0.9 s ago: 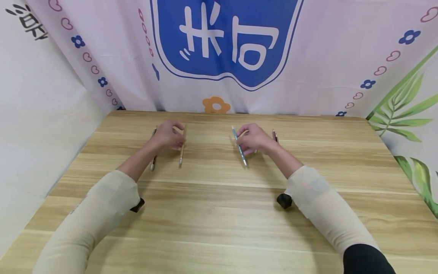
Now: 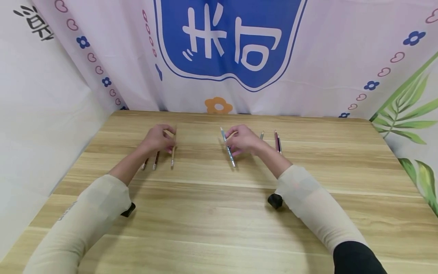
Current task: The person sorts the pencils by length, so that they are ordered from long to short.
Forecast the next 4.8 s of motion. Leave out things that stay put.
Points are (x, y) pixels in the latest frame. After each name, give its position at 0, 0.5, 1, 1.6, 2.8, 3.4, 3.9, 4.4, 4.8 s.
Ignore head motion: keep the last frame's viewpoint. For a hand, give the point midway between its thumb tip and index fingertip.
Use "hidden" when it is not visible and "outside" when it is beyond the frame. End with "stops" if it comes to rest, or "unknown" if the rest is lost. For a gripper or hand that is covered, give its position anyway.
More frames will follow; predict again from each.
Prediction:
medium-length blue pencil: (228, 148) (224, 147) (224, 147) (222, 148) (207, 147) (200, 147) (193, 148) (185, 147) (182, 146)
right hand: (220, 142) (216, 141) (215, 141) (213, 142) (199, 141) (192, 141) (185, 142) (178, 140) (175, 140)

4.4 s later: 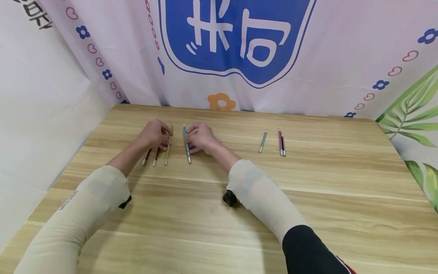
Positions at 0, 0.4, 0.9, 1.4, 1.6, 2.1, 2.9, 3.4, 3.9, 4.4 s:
medium-length blue pencil: (187, 144) (184, 143) (181, 143) stops
right hand: (180, 137) (177, 136) (174, 137) (173, 137) (173, 138) (172, 141) (169, 142) (170, 141) (180, 139) (200, 138)

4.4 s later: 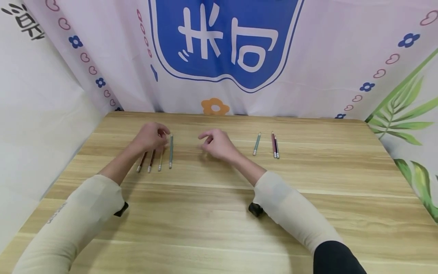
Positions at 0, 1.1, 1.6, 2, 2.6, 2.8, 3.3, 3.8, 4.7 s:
left hand: (162, 139) (203, 140) (224, 140) (239, 140) (261, 138) (265, 139) (267, 142) (265, 141) (269, 139)
right hand: (194, 143) (232, 143) (247, 141) (256, 139) (270, 136) (273, 136) stops

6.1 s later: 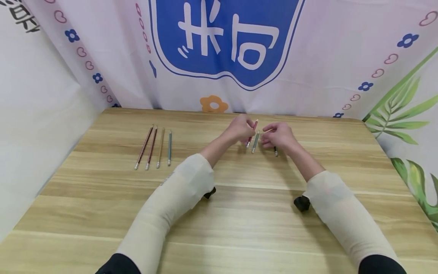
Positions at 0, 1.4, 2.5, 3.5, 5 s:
short red pencil: (252, 133) (217, 134) (203, 136) (188, 141) (182, 145)
short teal pencil: (256, 142) (255, 143) (255, 143) (248, 142) (238, 142)
left hand: (247, 133) (213, 133) (199, 134) (184, 137) (180, 144)
right hand: (256, 134) (249, 135) (247, 134) (242, 136) (229, 137)

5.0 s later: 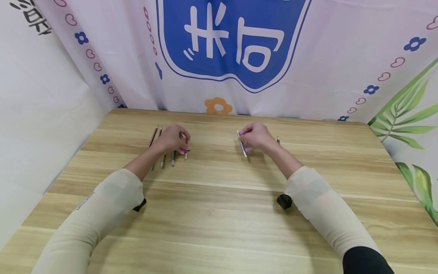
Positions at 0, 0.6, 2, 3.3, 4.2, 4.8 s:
short teal pencil: (242, 143) (237, 144) (224, 143) (210, 145) (198, 145) (196, 144)
right hand: (233, 138) (228, 139) (216, 137) (202, 139) (191, 139) (188, 137)

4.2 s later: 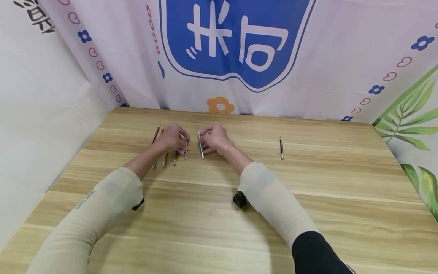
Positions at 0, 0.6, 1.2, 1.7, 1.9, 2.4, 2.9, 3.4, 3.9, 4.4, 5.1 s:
left hand: (183, 144) (183, 144) (183, 145) (183, 144) (183, 145) (183, 144) (183, 144) (183, 145) (184, 142) (190, 141) (194, 141)
right hand: (193, 138) (190, 136) (188, 137) (188, 138) (189, 138) (189, 141) (194, 142) (203, 144) (218, 144) (235, 144) (253, 142)

